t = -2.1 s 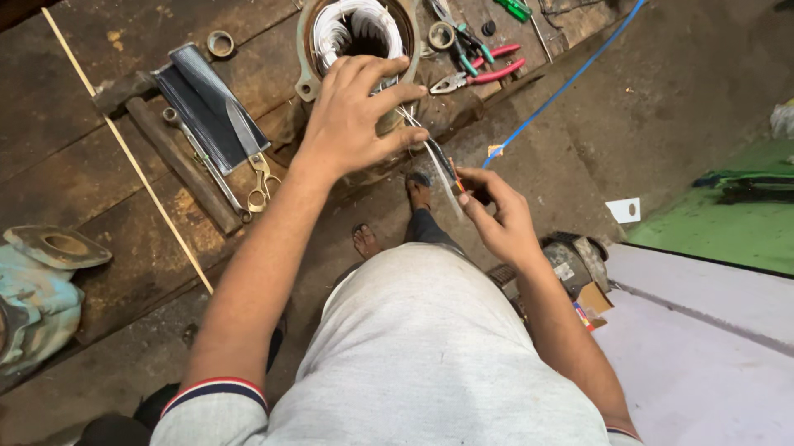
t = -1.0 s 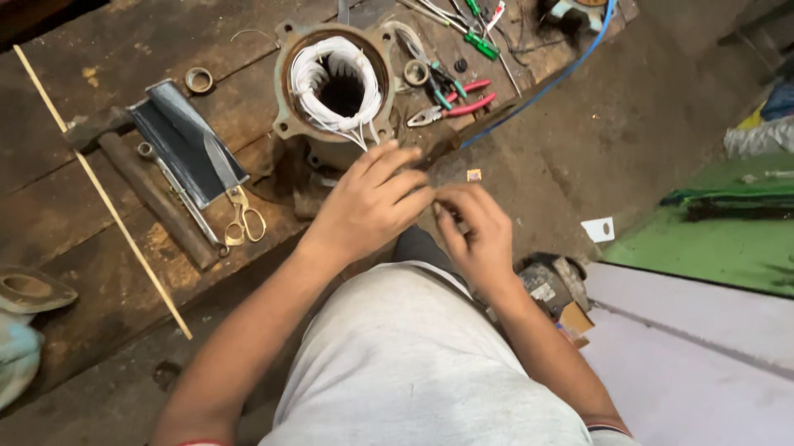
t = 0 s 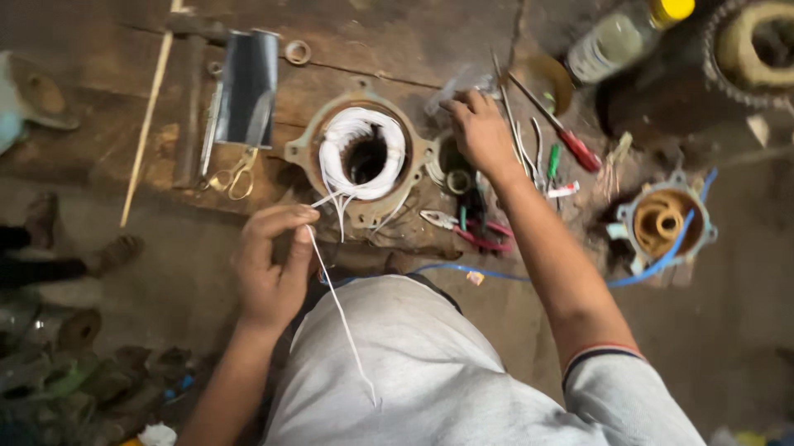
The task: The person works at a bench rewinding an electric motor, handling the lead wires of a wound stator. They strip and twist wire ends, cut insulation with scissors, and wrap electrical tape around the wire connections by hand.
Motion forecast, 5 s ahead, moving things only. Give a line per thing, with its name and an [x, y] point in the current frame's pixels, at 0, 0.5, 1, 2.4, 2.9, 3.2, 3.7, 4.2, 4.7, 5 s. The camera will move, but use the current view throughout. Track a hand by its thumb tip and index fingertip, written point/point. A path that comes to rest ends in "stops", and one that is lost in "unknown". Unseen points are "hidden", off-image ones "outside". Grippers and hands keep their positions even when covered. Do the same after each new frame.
white stator lead wire: [329, 282] [357, 224] [426, 205] [492, 272] [535, 265] [508, 244] [511, 253] [512, 256] [519, 284] [528, 293]
flat steel knife blade: [449, 94] [484, 85] [522, 74] [440, 250] [704, 275] [531, 258] [437, 242] [442, 263] [477, 271] [656, 293]
left hand: [305, 225]/[299, 218] [337, 216]/[334, 201] [362, 195]/[356, 180] [431, 260]/[431, 248] [447, 269]/[414, 275] [424, 258]/[400, 262] [428, 266]/[407, 264] [436, 283]/[418, 268] [442, 291]/[422, 278] [431, 282]/[394, 273]
right hand: [450, 121]/[435, 92] [430, 97]/[412, 72] [539, 93]/[551, 88] [451, 269]/[449, 234] [723, 299]/[723, 275] [549, 240]/[542, 217] [435, 273]/[434, 218] [451, 275]/[428, 240] [479, 288]/[463, 244] [626, 309]/[619, 298]

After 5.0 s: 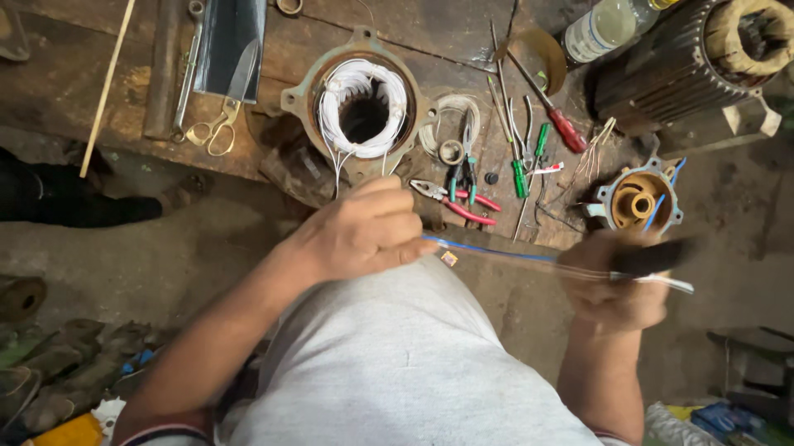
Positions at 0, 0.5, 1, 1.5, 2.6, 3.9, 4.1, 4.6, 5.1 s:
white stator lead wire: [521, 261] [481, 221] [488, 215] [506, 252] [479, 233] [473, 212] [477, 217] [496, 236] [505, 213]
flat steel knife blade: [648, 259] [463, 243] [435, 234] [587, 275] [535, 232] [451, 231] [449, 231] [472, 244] [477, 238]
left hand: [427, 247]/[388, 238] [410, 230]/[376, 227] [413, 235]/[388, 225] [421, 246]/[386, 238] [414, 232]/[382, 233] [424, 229]/[404, 226] [428, 232]/[408, 230] [431, 242]/[403, 235] [437, 227]/[403, 226]
right hand: [610, 280]/[603, 270] [460, 267]/[454, 221] [432, 253]/[424, 216] [571, 276]/[573, 252] [550, 238]/[521, 199] [449, 254]/[432, 206] [454, 255]/[436, 210] [469, 258]/[464, 230] [484, 235]/[469, 219]

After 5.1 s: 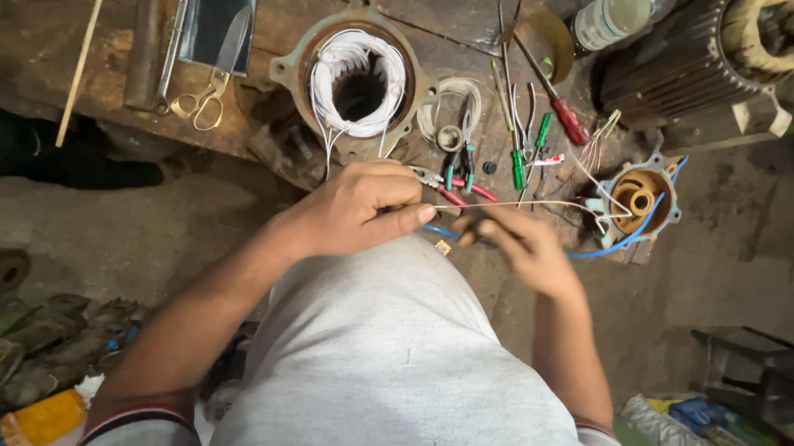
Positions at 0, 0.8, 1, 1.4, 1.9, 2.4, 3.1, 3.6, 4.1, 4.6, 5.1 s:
white stator lead wire: [502, 203] [503, 237] [414, 167] [457, 202] [444, 219] [161, 112] [159, 246] [430, 221] [470, 226] [420, 222] [445, 186]
flat steel knife blade: [471, 228] [453, 228] [687, 220] [458, 246] [490, 224] [537, 199] [471, 146] [469, 163] [437, 214] [495, 171] [496, 104]
left hand: [431, 215]/[395, 212] [429, 227]/[393, 225] [372, 193]/[343, 193] [403, 215]/[368, 211] [396, 219]/[364, 213] [49, 111]/[53, 105] [95, 222]/[108, 212] [372, 235]/[354, 227] [407, 252]/[396, 236] [394, 229]/[381, 202] [280, 197]/[277, 178]
right hand: [479, 225]/[465, 209] [471, 241]/[445, 208] [676, 234]/[659, 203] [460, 264]/[454, 227] [483, 246]/[480, 219] [537, 205]/[540, 183] [483, 139]/[480, 113] [476, 195]/[465, 148] [446, 236]/[422, 199] [507, 195]/[490, 159] [525, 102]/[514, 102]

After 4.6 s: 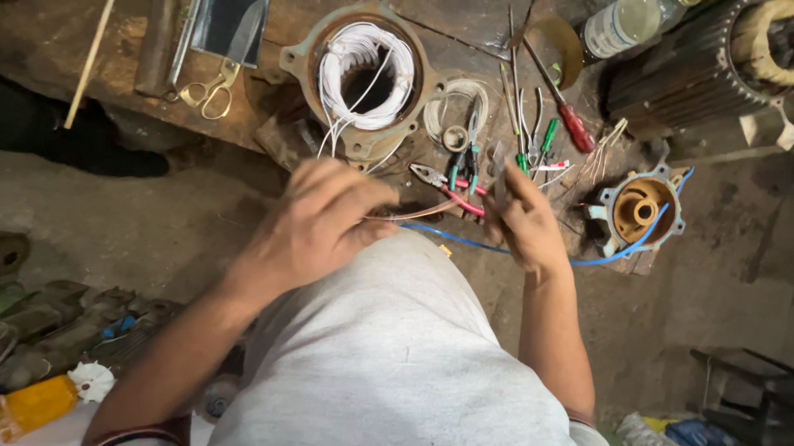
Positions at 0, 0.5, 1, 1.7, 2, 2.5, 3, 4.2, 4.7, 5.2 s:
white stator lead wire: [422, 213] [449, 187] [437, 203] [437, 203] [437, 203] [437, 203] [415, 214] [375, 255] [378, 255] [383, 258]
flat steel knife blade: [499, 171] [506, 106] stops
black cable with coloured leads: hidden [309, 185] [312, 203] [277, 200] [278, 174] [285, 189] [321, 189] [329, 192] [336, 192] [338, 193]
left hand: [395, 222]/[384, 194] [284, 189]/[282, 170] [303, 228]/[295, 214] [301, 274]/[302, 268] [311, 203]/[304, 193] [320, 246]/[325, 235] [348, 252]/[354, 244] [354, 260]/[353, 245] [362, 263]/[366, 244] [361, 263]/[374, 246]
right hand: [510, 197]/[494, 161] [531, 106]/[521, 107] [388, 229]/[380, 211] [333, 195]/[314, 159] [381, 222]/[387, 180] [367, 241]/[353, 227] [436, 206]/[438, 187] [376, 278]/[377, 275] [379, 286]/[383, 281] [380, 287]/[384, 281]

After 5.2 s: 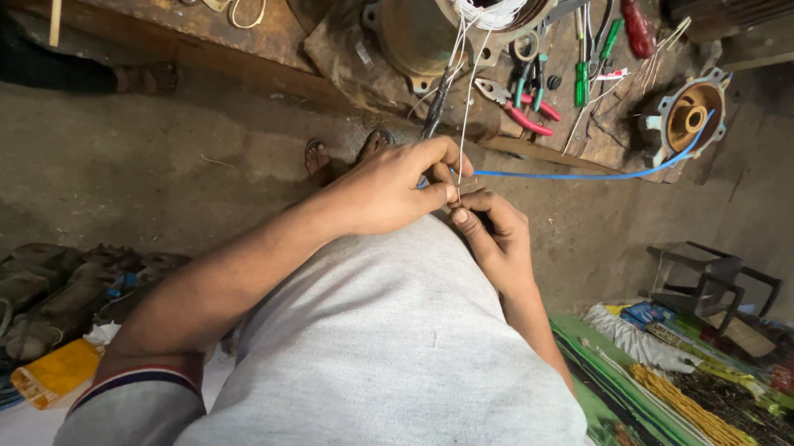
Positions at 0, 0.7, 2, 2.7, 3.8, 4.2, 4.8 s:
white stator lead wire: [459, 183] [467, 190] [481, 179] [470, 185] [462, 190] [462, 181] [460, 180]
black cable with coloured leads: [435, 109] [443, 103] [447, 114] [445, 124] [442, 121] stops
left hand: [452, 190]/[460, 170] [457, 186]/[457, 176] [471, 195]/[466, 185] [472, 197]/[470, 185] [467, 194]/[464, 186] [467, 195]/[462, 187] [462, 190]/[463, 181]
right hand: [455, 214]/[457, 208] [477, 223]/[471, 212] [509, 163]/[515, 157] [458, 210]/[449, 217] [448, 235]/[440, 245] [457, 187]/[452, 188] [466, 232]/[463, 235]

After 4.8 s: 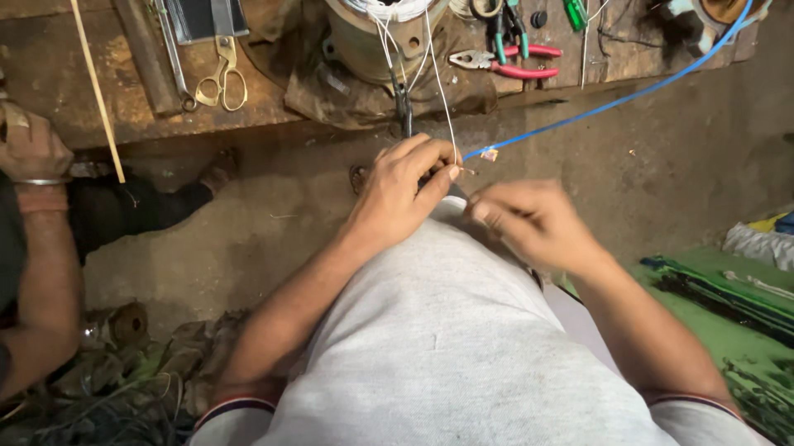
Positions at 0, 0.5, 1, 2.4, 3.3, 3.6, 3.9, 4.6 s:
white stator lead wire: [457, 159] [453, 155] [452, 155] [450, 155] [419, 141] [399, 158] [371, 142] [358, 133]
black cable with coloured leads: [403, 111] [403, 111] [404, 110] [398, 109] [387, 99] [385, 109] [374, 101] [374, 101]
teal-handled snips: [510, 25] [510, 25] [510, 25] [510, 25] [510, 25] [510, 25] outside [479, 35]
left hand: [454, 169]/[453, 160] [451, 168]/[448, 162] [452, 170]/[448, 165] [445, 170]/[445, 159] [428, 155]/[415, 147] [416, 170]/[400, 161] [399, 185]/[375, 158] [484, 61]/[471, 29]
right hand: [481, 207]/[483, 210] [489, 160]/[495, 162] [469, 163]/[468, 169] [476, 176]/[475, 181] [430, 178]/[429, 186] [465, 51]/[488, 25] outside [493, 80]/[454, 71]

